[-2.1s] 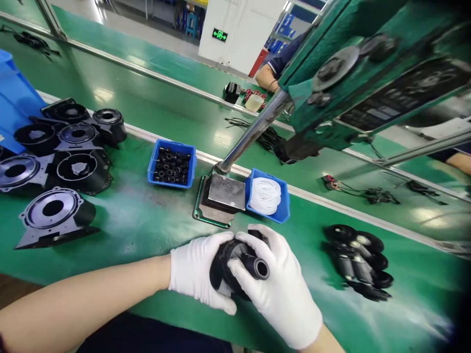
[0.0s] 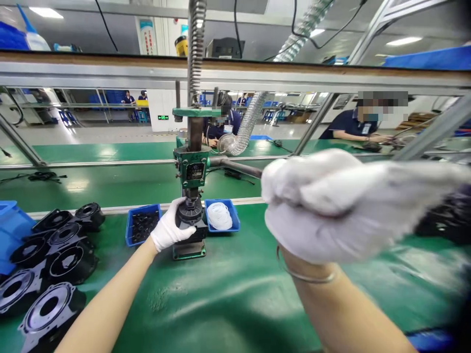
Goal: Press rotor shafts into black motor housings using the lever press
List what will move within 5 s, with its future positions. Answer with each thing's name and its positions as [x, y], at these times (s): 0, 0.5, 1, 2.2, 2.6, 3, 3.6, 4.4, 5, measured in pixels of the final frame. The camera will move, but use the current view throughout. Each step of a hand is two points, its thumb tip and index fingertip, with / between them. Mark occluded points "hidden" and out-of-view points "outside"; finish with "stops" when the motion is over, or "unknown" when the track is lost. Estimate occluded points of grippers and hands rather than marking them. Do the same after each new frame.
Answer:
black motor housing: [191, 224] [189, 222] [188, 218] [241, 352] [261, 303] [370, 272] hidden hidden hidden
black pump cover with spout: [191, 209] [189, 208] [188, 205] [253, 314] [264, 280] [377, 259] hidden hidden hidden
press lever with red knob: hidden [259, 164] [249, 184] [227, 134] stops
rotor shaft with black impeller: hidden hidden hidden hidden hidden hidden [299, 234] [245, 249] [204, 261]

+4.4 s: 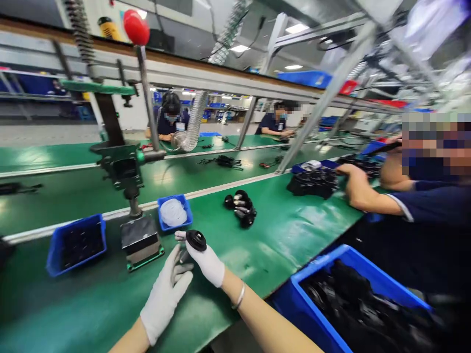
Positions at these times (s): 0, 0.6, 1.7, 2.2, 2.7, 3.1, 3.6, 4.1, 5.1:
rotor shaft with black impeller: [192, 239] [151, 263] [152, 264] [152, 266] [156, 276] [157, 278] [152, 287] [155, 267] [161, 263]
left hand: [191, 272]/[184, 250] [152, 271]/[152, 271] [149, 268]/[152, 265] [150, 273]/[154, 266] [156, 281]/[156, 276] [159, 286]/[157, 281] [135, 295]/[126, 306] [91, 231]/[88, 227] [144, 257]/[142, 262]
right hand: [184, 240]/[178, 234] [162, 261]/[152, 247] [160, 262]/[154, 253] [160, 261]/[154, 247] [165, 279]/[161, 266] [170, 281]/[164, 269] [169, 289]/[163, 282] [161, 271]/[165, 260] [177, 271]/[175, 259]

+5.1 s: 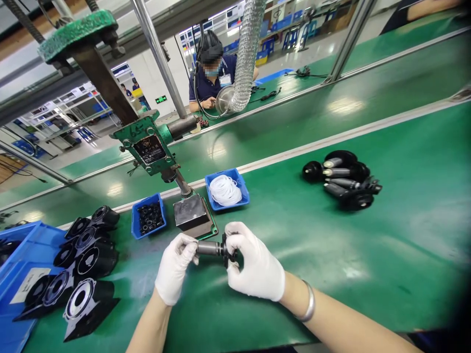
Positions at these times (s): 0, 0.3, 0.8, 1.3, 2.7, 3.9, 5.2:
rotor shaft with black impeller: [216, 250] [217, 247] [217, 246] [220, 242] [218, 237] [197, 310] [197, 282]
black motor housing: [88, 306] [88, 306] [88, 306] [86, 300] [158, 275] [156, 314] [198, 294]
small black rubber bushing: [195, 249] [196, 246] [193, 246] [202, 240] [201, 233] [172, 307] hidden
left hand: [197, 241]/[197, 245] [196, 244]/[192, 225] [205, 264]/[190, 224] [95, 290]/[84, 287] [163, 289]/[155, 256] [122, 306]/[140, 290] [187, 252]/[198, 245]
right hand: [237, 263]/[232, 251] [237, 260]/[235, 247] [236, 257]/[235, 246] [231, 249]/[233, 239] [225, 243]/[234, 232] [218, 310]/[224, 298] [205, 294]/[187, 267]

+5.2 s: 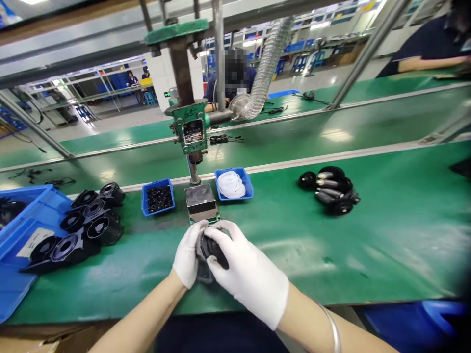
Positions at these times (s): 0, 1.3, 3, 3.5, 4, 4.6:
rotor shaft with black impeller: [212, 246] [216, 239] hidden [215, 241] [218, 238] [219, 240]
black motor housing: [205, 261] [218, 249] hidden [216, 251] [220, 246] [220, 247]
left hand: [199, 227]/[207, 224] [221, 264]/[201, 220] [189, 248]/[190, 226] [203, 259]/[189, 225] [224, 263]/[205, 219] [223, 265]/[204, 220]
right hand: [215, 258]/[202, 236] [262, 242]/[247, 235] unknown

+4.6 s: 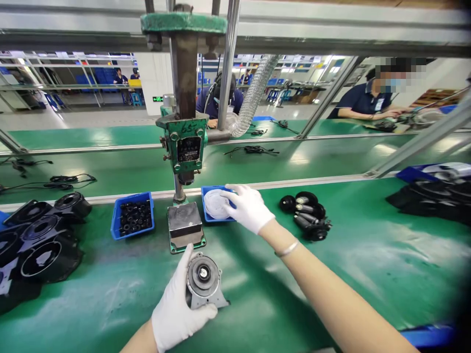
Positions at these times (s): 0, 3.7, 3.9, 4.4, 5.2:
black pump cover with spout: hidden outside [271, 300] [263, 287] [212, 268]
right hand: [225, 203]/[222, 196] [455, 330]/[436, 322] [268, 264]/[268, 265] [268, 293]/[266, 255] [205, 271]/[205, 249]

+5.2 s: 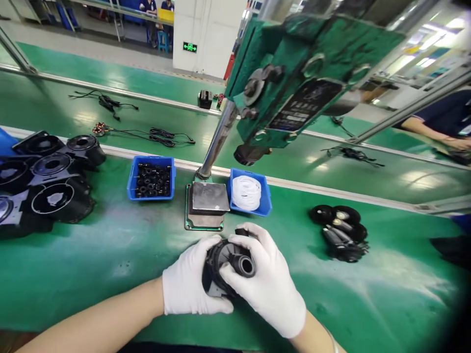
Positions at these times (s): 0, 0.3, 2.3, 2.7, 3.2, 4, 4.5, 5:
press lever with red knob: [394, 39] hidden hidden outside outside outside stops
black motor housing: [213, 275] [213, 274] [220, 191] [220, 190] [218, 187] [194, 286] [188, 271] [188, 272]
black pump cover with spout: [235, 263] [232, 263] [225, 174] [225, 174] [224, 171] [201, 268] [195, 254] [194, 255]
left hand: [228, 310]/[226, 245] [229, 312]/[222, 242] [225, 203]/[221, 161] [229, 206]/[220, 161] [227, 206]/[216, 159] [190, 297]/[203, 243] [176, 291]/[192, 233] [174, 287]/[191, 232]

